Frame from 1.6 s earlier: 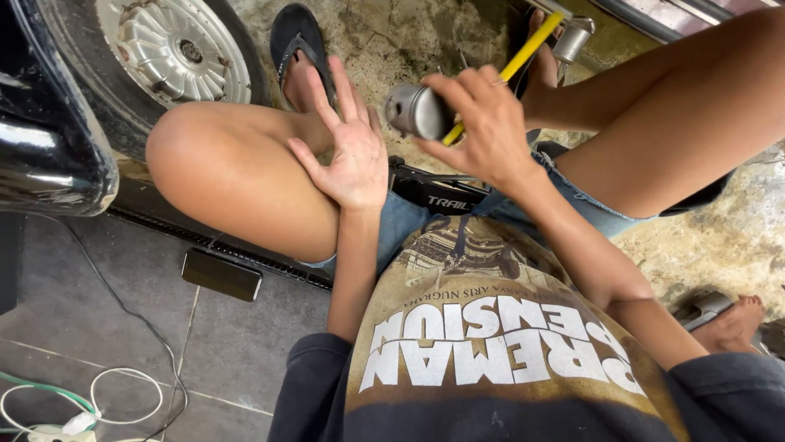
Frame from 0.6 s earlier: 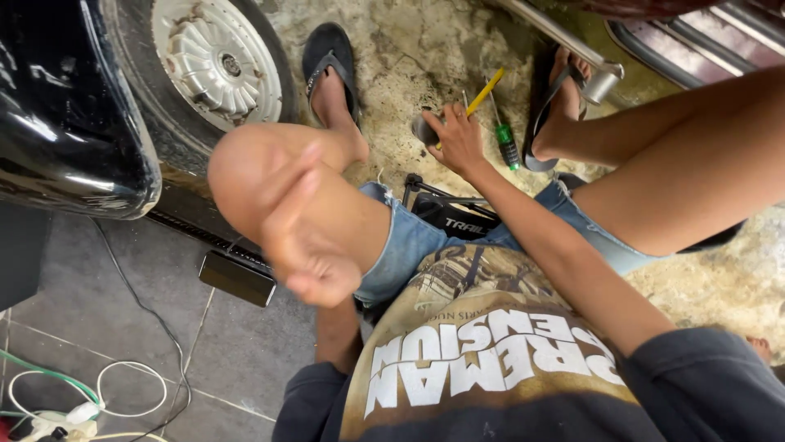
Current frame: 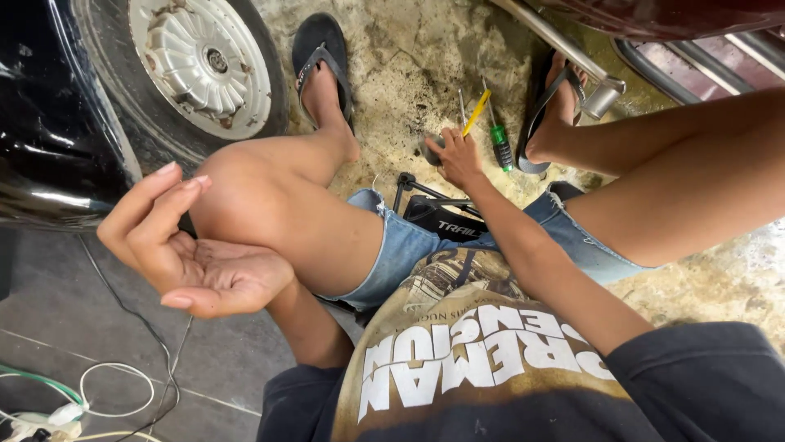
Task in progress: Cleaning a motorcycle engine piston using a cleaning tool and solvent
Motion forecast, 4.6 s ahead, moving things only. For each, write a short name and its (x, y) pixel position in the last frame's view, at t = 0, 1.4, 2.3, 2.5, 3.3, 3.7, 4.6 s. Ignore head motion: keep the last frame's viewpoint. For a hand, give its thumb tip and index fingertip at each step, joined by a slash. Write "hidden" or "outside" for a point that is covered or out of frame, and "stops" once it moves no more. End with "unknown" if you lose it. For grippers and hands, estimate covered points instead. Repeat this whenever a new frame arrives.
silver metal piston: (433, 149) (444, 158) (432, 164) (440, 169) (409, 121) (407, 125) (395, 124)
yellow-handled brush: (470, 122) (486, 136) hidden hidden (507, 152) (485, 142) (489, 132)
left hand: (166, 302)/(196, 186) (224, 261)/(260, 189) (425, 126)/(413, 109) (447, 144)/(449, 131) (390, 105)/(389, 100) (390, 108)/(385, 114) (372, 113)/(365, 109)
right hand: (441, 162)/(427, 136) (454, 174)/(440, 149) (437, 134)/(435, 151) (430, 123)/(439, 158) (467, 144)/(477, 143) (417, 146)/(420, 143) (437, 122)/(442, 122)

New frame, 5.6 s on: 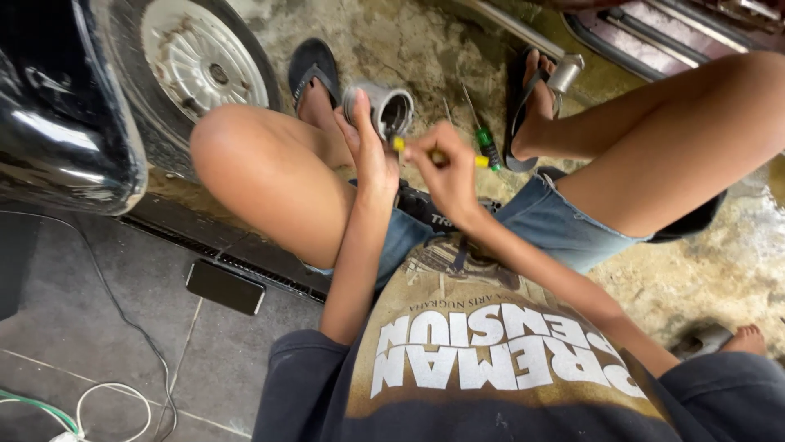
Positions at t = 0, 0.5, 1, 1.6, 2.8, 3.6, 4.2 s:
silver metal piston: (381, 112) (387, 115) (394, 117) (391, 47) (367, 114) (369, 101) (364, 107)
yellow-handled brush: (442, 153) (457, 140) (491, 139) outside outside (417, 33) (437, 10)
left hand: (356, 100)/(352, 105) (363, 98)/(354, 94) (385, 114)/(376, 90) outside (331, 93)/(377, 68) (325, 91)/(393, 51) (310, 92)/(386, 67)
right hand: (403, 143)/(413, 149) (408, 140)/(410, 140) (454, 138)/(459, 125) (471, 1)/outside (342, 99)/(374, 114) (368, 140)/(393, 140) (374, 102)/(398, 120)

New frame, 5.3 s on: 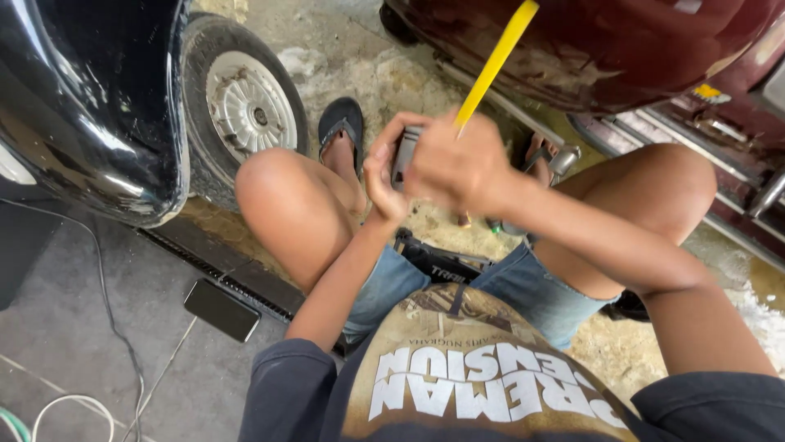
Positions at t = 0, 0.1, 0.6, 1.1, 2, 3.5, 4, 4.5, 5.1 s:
silver metal piston: (411, 160) (416, 160) (404, 162) (412, 161) (397, 168) (427, 169) (430, 150) (422, 156) (426, 160)
yellow-handled brush: (475, 96) (498, 66) (451, 119) (494, 67) (458, 116) (501, 89) (503, 82) (535, 49) (521, 83)
left hand: (386, 150)/(440, 125) (376, 144)/(430, 118) (369, 142)/(425, 120) (366, 142)/(423, 122) (358, 140)/(416, 125) (427, 230)/(445, 112) (452, 194)/(437, 104) (401, 202)/(435, 111) (399, 200)/(433, 116)
right hand: (406, 170)/(432, 179) (419, 125)/(449, 141) (392, 184)/(417, 195) (412, 141)/(433, 156) (397, 175)/(419, 182) (422, 157)/(449, 173) (429, 130)/(456, 144) (439, 118)/(465, 135) (440, 106)/(465, 128)

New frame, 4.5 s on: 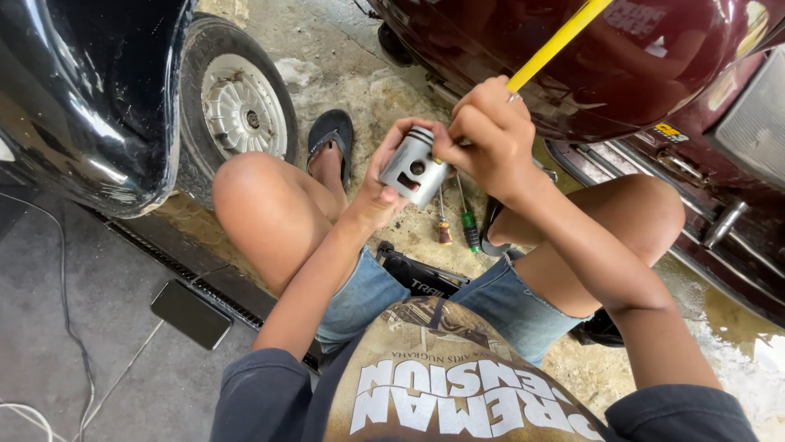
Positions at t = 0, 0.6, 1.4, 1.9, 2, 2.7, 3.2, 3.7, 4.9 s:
yellow-handled brush: (522, 76) (509, 104) (529, 78) (476, 150) (515, 89) (529, 88) (491, 126) (516, 102) (521, 100)
left hand: (393, 206)/(429, 126) (391, 205)/(426, 130) (378, 190)/(416, 130) (363, 186)/(406, 123) (360, 184)/(405, 120) (371, 188)/(418, 126) (368, 187)/(416, 129) (366, 176)/(417, 126) (370, 168)/(420, 127)
right hand: (433, 131)/(456, 150) (435, 119)/(457, 142) (436, 127)/(460, 151) (406, 195)/(423, 208) (431, 150)/(450, 163) (430, 152)/(452, 167) (409, 182)/(430, 196) (431, 152)/(451, 170) (427, 146)/(447, 165)

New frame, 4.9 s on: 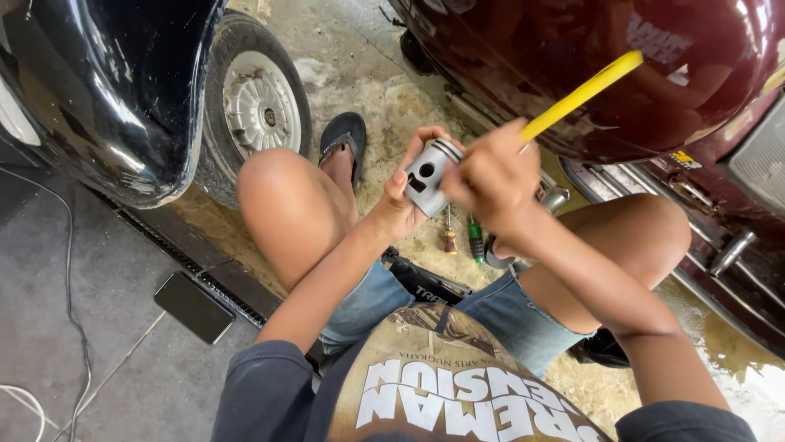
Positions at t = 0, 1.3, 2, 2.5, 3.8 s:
silver metal piston: (433, 176) (425, 170) (425, 171) (442, 161) (436, 167)
yellow-handled brush: (547, 119) (546, 99) (547, 99) (553, 102) (506, 143)
left hand: (391, 175)/(441, 138) (372, 164)/(430, 134) (360, 174)/(425, 133) (409, 162)/(439, 121) (425, 156)/(444, 126)
right hand: (449, 158)/(467, 177) (455, 141)/(473, 163) (469, 136)/(487, 156) (474, 124)/(492, 152) (444, 176)/(454, 192)

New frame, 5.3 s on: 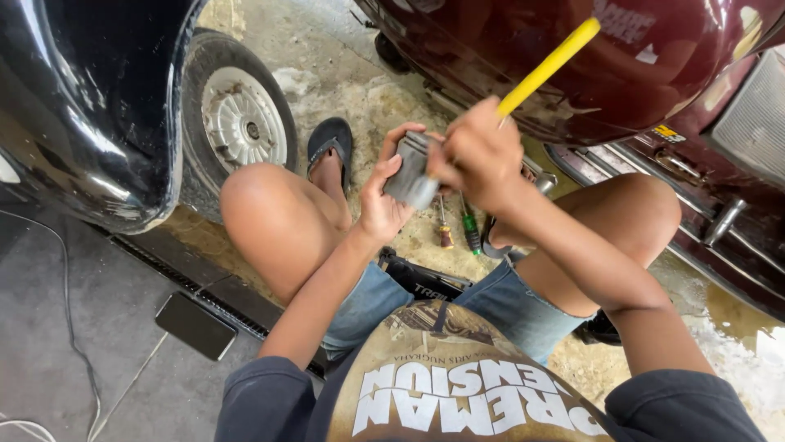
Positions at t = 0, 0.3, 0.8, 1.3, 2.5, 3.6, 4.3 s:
yellow-handled brush: (512, 102) (501, 122) (489, 131) (489, 138) (526, 92) (475, 145) (474, 138)
right hand: (423, 158)/(443, 175) (421, 158)/(439, 173) (420, 173)/(435, 188) (412, 185)/(432, 197) (434, 135)/(454, 160) (421, 173)/(434, 191) (438, 133)/(457, 151)

